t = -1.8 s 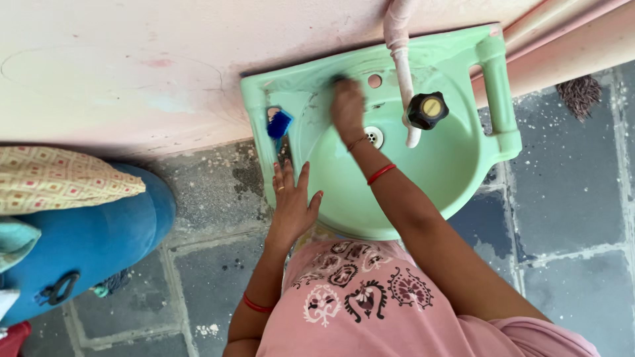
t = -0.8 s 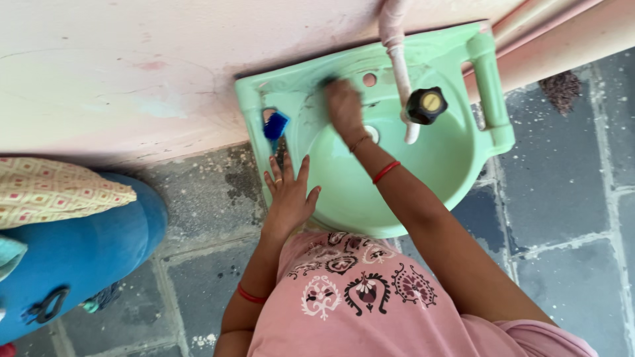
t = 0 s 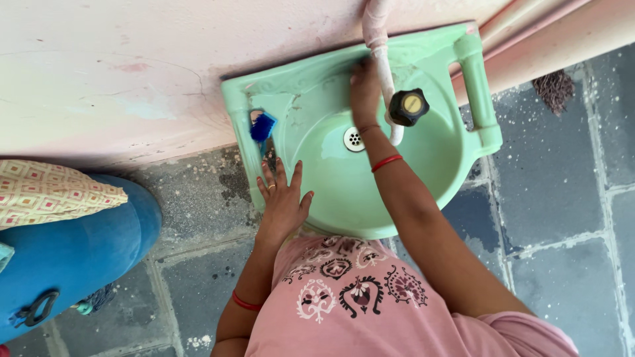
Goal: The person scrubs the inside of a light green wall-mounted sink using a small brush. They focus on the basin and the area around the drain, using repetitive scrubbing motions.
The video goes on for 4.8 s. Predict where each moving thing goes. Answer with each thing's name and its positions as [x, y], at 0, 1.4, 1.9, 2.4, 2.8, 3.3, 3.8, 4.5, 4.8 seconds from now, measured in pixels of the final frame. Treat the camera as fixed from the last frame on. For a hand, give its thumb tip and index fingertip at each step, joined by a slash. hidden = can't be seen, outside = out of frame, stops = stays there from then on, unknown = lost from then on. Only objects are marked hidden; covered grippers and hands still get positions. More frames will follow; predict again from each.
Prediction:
dark scrubbing pad: [358, 68] [392, 59] [382, 65] [373, 70] [365, 74] [364, 63] [346, 57] [377, 53] [379, 55]
left hand: [312, 192]/[298, 161] [425, 83]/[422, 71] unknown
right hand: [356, 68]/[357, 66] [374, 80]/[380, 75] unknown

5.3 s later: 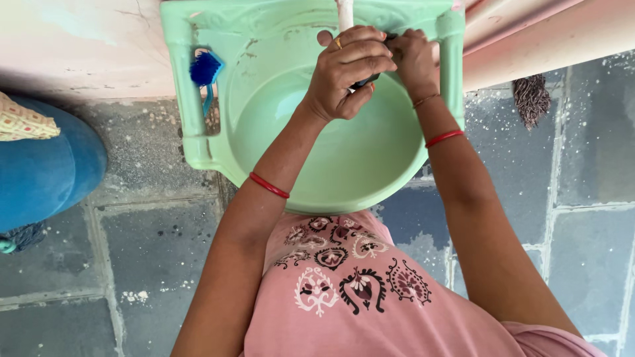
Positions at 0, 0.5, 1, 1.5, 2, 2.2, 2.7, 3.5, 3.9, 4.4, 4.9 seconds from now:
dark scrubbing pad: [393, 40] [395, 58] [391, 49] [385, 44] [387, 41] [400, 74] [390, 35] [381, 42] [393, 60] [395, 57] [379, 42]
left hand: [367, 85]/[387, 68] [364, 87]/[385, 67] [364, 89]/[383, 68] [361, 89]/[380, 70] [360, 85]/[380, 67] [359, 88]/[378, 68] [361, 88]/[378, 69] [354, 91]/[374, 70] [356, 92]/[376, 73] [357, 95]/[377, 76] [358, 96]/[381, 65]
right hand: [395, 55]/[392, 54] [397, 61]/[394, 64] [398, 49]/[393, 50] [392, 46]/[389, 44] [392, 44]/[388, 37] [403, 76]/[408, 75] [394, 53]/[389, 39] [371, 54]/[369, 49] [363, 58]/[363, 46] [363, 63]/[366, 45] [366, 48]/[373, 43]

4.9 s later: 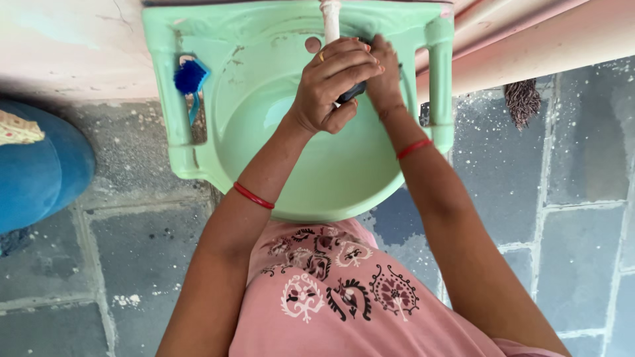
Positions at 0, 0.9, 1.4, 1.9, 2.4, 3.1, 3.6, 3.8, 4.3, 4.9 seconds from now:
dark scrubbing pad: [370, 46] [365, 56] [356, 41] [353, 44] [364, 67] [360, 61] [351, 42] [352, 48] [353, 56] [350, 45]
left hand: [349, 99]/[373, 69] [347, 97]/[367, 56] [342, 95]/[363, 57] [340, 95]/[361, 58] [339, 96]/[351, 70] [332, 94]/[343, 67] [333, 96]/[344, 71] [333, 94]/[344, 70] [333, 96]/[341, 69] [329, 97]/[332, 71]
right hand: [357, 51]/[364, 46] [353, 70]/[352, 61] [347, 53]/[350, 53] [343, 55]/[348, 58] [344, 65]/[344, 57] [338, 63]/[341, 51] [337, 49]/[349, 54] [336, 56]/[343, 51] [337, 69]/[340, 59] [341, 62]/[345, 57]

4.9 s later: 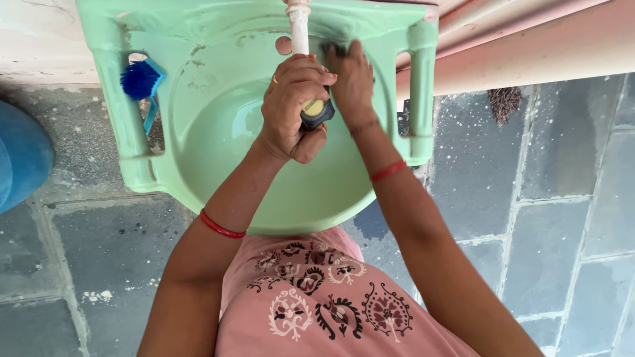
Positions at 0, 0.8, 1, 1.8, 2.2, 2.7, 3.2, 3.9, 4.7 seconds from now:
dark scrubbing pad: [338, 51] [331, 58] [339, 61] [327, 46] [328, 47] [324, 72] [331, 51] [328, 53] [334, 57]
left hand: [316, 120]/[320, 96] [315, 119]/[311, 104] [320, 123]/[314, 105] [320, 123]/[308, 108] [326, 127]/[307, 113] stops
right hand: [328, 68]/[332, 63] [326, 73]/[326, 60] [336, 71]/[332, 63] [333, 50]/[330, 48] [333, 53]/[330, 50] [331, 75]/[325, 68] [339, 65]/[332, 55] stops

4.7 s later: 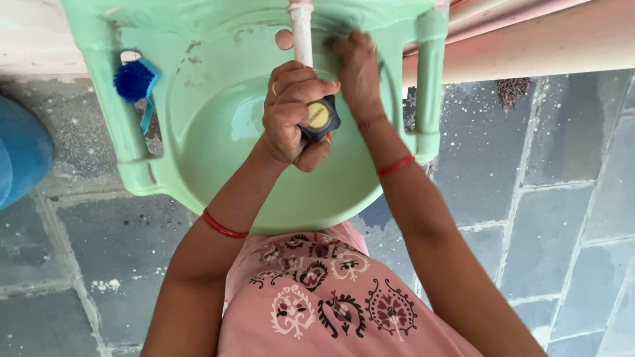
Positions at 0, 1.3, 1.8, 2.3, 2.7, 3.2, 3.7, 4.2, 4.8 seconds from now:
dark scrubbing pad: [336, 46] [335, 48] [333, 48] [329, 63] [333, 74] [337, 45] [332, 48] [329, 63] [327, 47]
left hand: [329, 129]/[302, 115] [335, 136]/[307, 117] [335, 135]/[306, 114] [336, 130]/[308, 114] [341, 136]/[313, 115] [341, 130]/[313, 116] [342, 134]/[315, 121] [343, 131]/[318, 118] [341, 129]/[317, 117]
right hand: [342, 55]/[336, 47] [341, 57]/[336, 52] [342, 57]/[332, 51] [337, 74]/[329, 65] [338, 82]/[329, 68] [340, 52]/[340, 48] [341, 59]/[336, 55] [337, 64]/[335, 50] [342, 53]/[336, 48]

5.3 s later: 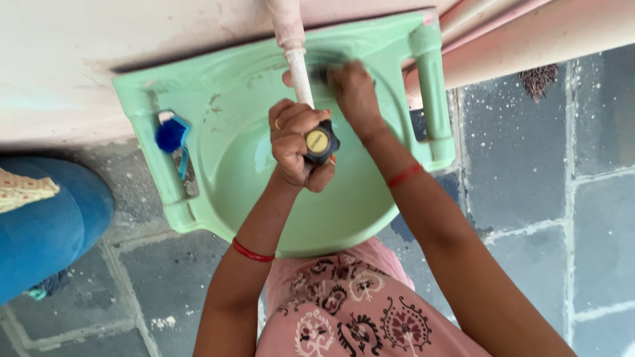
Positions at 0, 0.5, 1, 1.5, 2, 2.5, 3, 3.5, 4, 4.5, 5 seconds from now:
dark scrubbing pad: [323, 75] [328, 87] [321, 66] [331, 79] [332, 89] [325, 70] [330, 81] [326, 77] [326, 71] [328, 79] [324, 71]
right hand: [338, 84]/[332, 80] [342, 89]/[333, 86] [336, 72]/[329, 66] [343, 84]/[339, 83] [340, 91]/[340, 86] [334, 75]/[336, 70] [340, 87]/[340, 81] [337, 77]/[336, 74] [338, 73]/[337, 73] [340, 86]/[337, 85] [334, 77]/[332, 74]

